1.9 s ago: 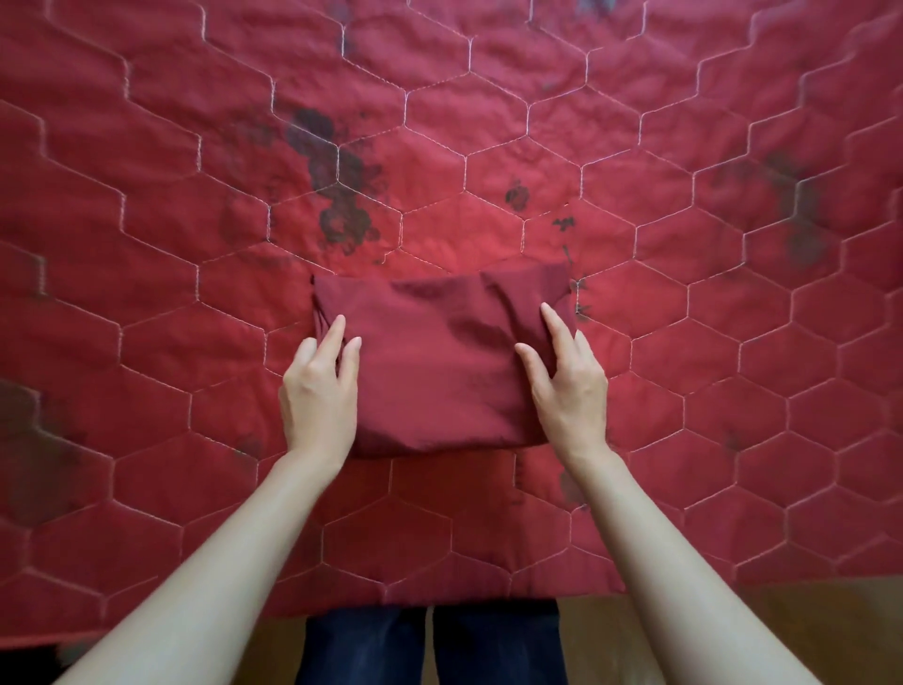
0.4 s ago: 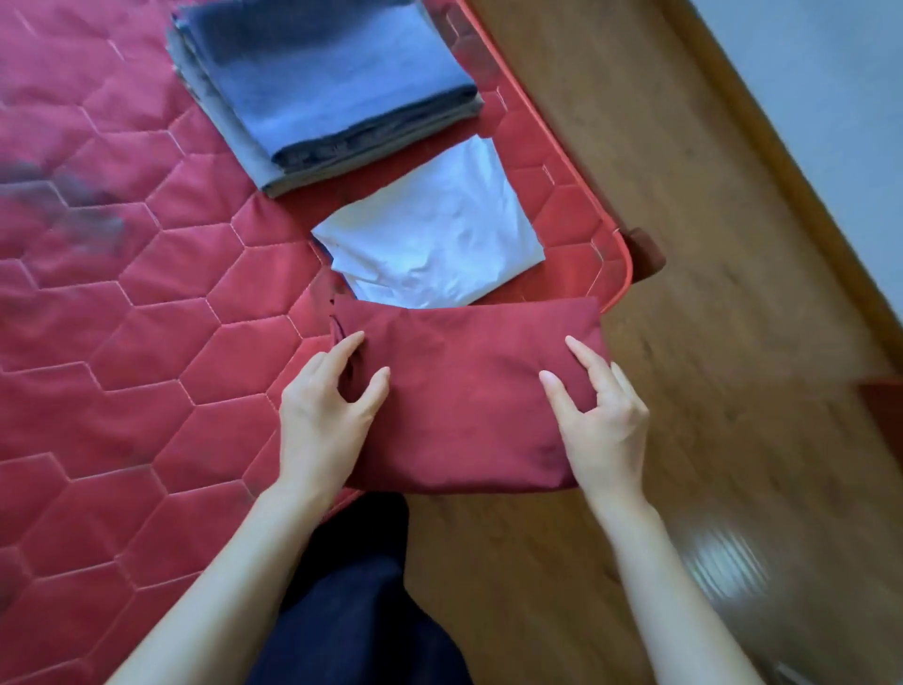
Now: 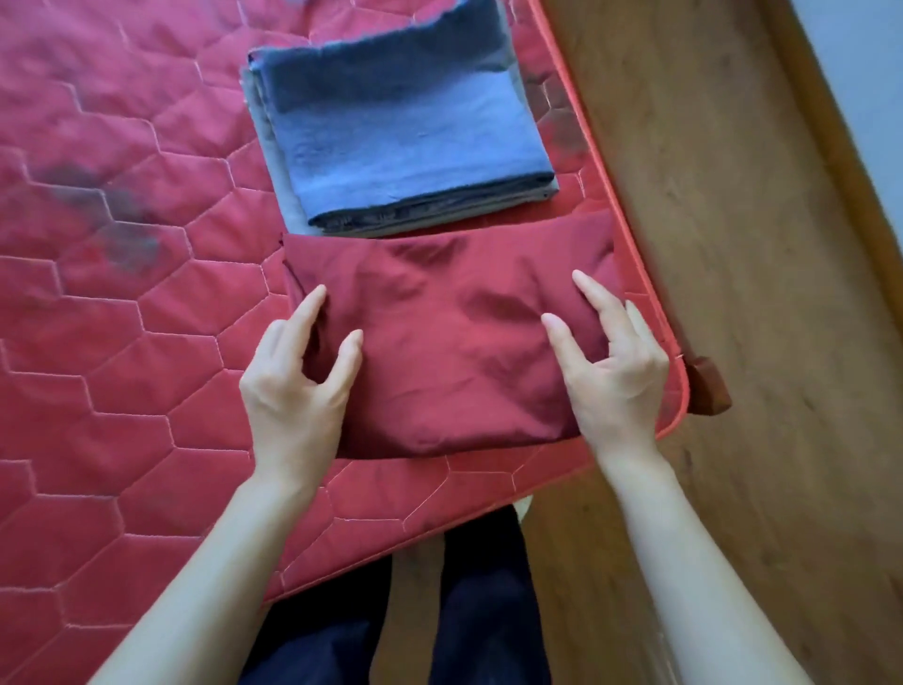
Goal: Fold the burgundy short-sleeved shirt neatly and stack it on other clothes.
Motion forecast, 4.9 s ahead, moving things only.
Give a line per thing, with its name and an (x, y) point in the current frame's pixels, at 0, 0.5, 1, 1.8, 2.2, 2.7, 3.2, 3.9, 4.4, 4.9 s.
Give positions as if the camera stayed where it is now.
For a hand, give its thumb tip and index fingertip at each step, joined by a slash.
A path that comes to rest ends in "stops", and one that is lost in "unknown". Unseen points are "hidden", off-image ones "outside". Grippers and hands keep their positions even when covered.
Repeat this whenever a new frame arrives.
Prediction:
folded burgundy shirt: (454, 339) (471, 330) (476, 329) (471, 332) (475, 329) (469, 334) (472, 333) (471, 333) (473, 335) (468, 343)
folded white garment: (399, 274) (399, 274) (399, 274) (399, 274) (399, 274) (399, 274) (399, 274) (399, 274) (456, 258) (438, 270)
left hand: (348, 333)/(313, 291) (396, 356)/(362, 333) (400, 354)/(369, 328) (429, 359)/(396, 328) (466, 299)/(453, 258) (413, 318)/(389, 285) (474, 338)/(459, 299) (417, 354)/(375, 322) (403, 338)/(368, 307) (404, 358)/(363, 326)
right hand: (553, 313)/(581, 277) (542, 293)/(550, 261) (550, 298)/(553, 266) (511, 314)/(510, 272) (474, 304)/(467, 263) (502, 280)/(505, 240) (478, 326)/(468, 288) (521, 318)/(530, 269) (525, 308)/(530, 264) (516, 321)/(528, 264)

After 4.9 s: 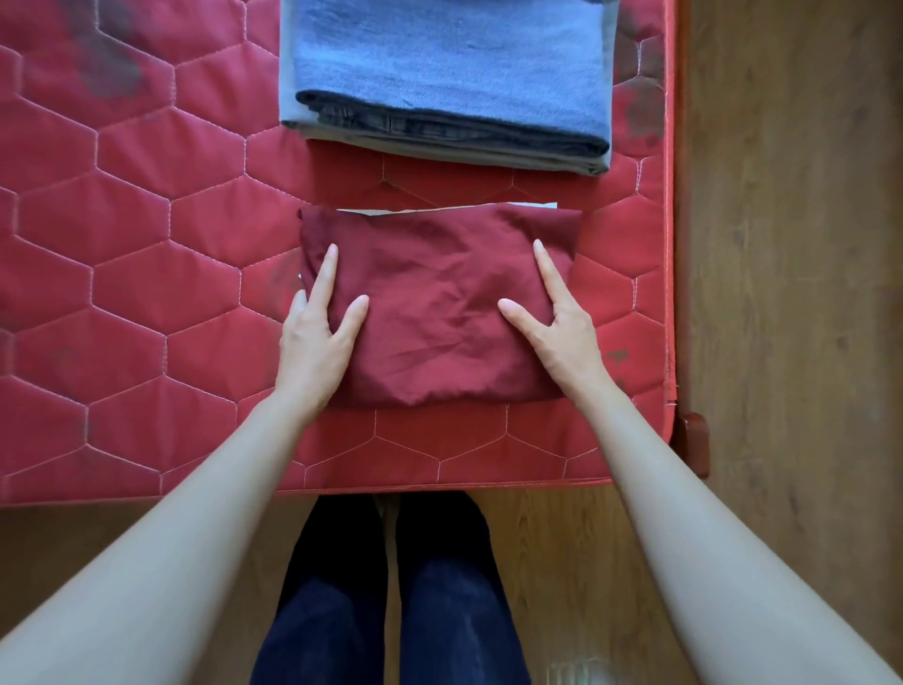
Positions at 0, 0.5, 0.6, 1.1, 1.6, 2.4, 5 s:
folded burgundy shirt: (439, 305) (480, 268) (508, 188) outside outside (489, 4) (457, 29)
folded white garment: (430, 209) (428, 127) (449, 0) outside outside outside outside
stack of folded blue and grey jeans: (449, 68) (449, 68) (449, 68) (449, 68) (449, 68) (449, 68) outside
left hand: (362, 296)/(328, 243) (379, 234)/(344, 149) (380, 150)/(341, 41) outside outside outside unknown
right hand: (500, 299)/(538, 241) (553, 264)/(611, 167) (590, 186)/(666, 61) outside outside outside (554, 25)/outside

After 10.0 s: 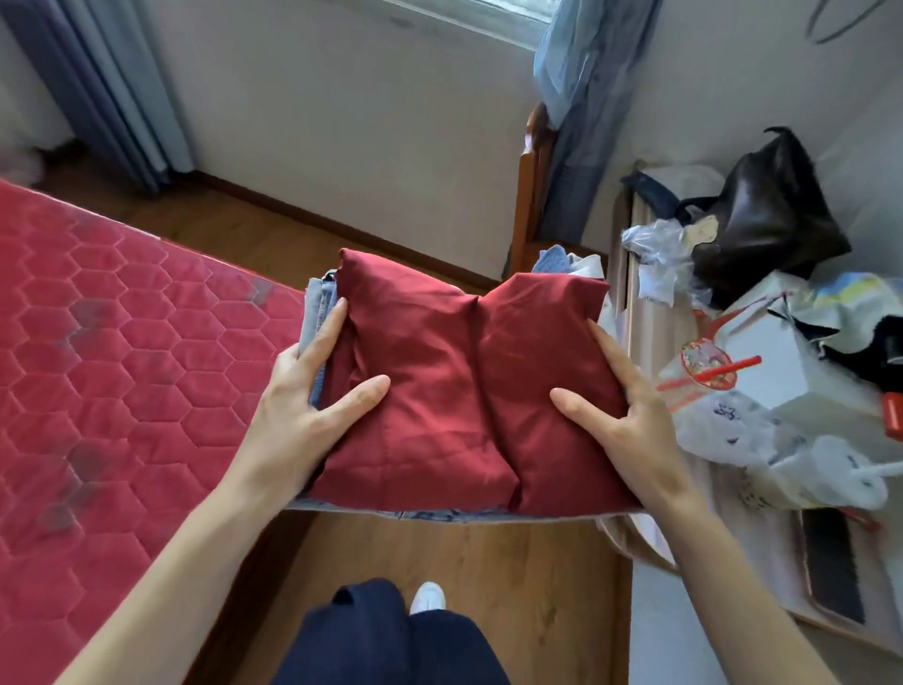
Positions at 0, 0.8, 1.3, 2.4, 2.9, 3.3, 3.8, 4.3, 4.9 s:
folded burgundy shirt: (474, 395) (417, 134) (416, 55) outside outside outside outside outside outside
stack of folded blue and grey jeans: (560, 263) (447, 49) outside outside outside outside outside outside outside
left hand: (392, 380)/(339, 290) (368, 115)/(331, 76) (381, 45)/(346, 16) outside outside outside outside outside outside
right hand: (555, 392)/(591, 317) (461, 136)/(475, 95) (447, 54)/(449, 18) outside outside outside outside outside outside

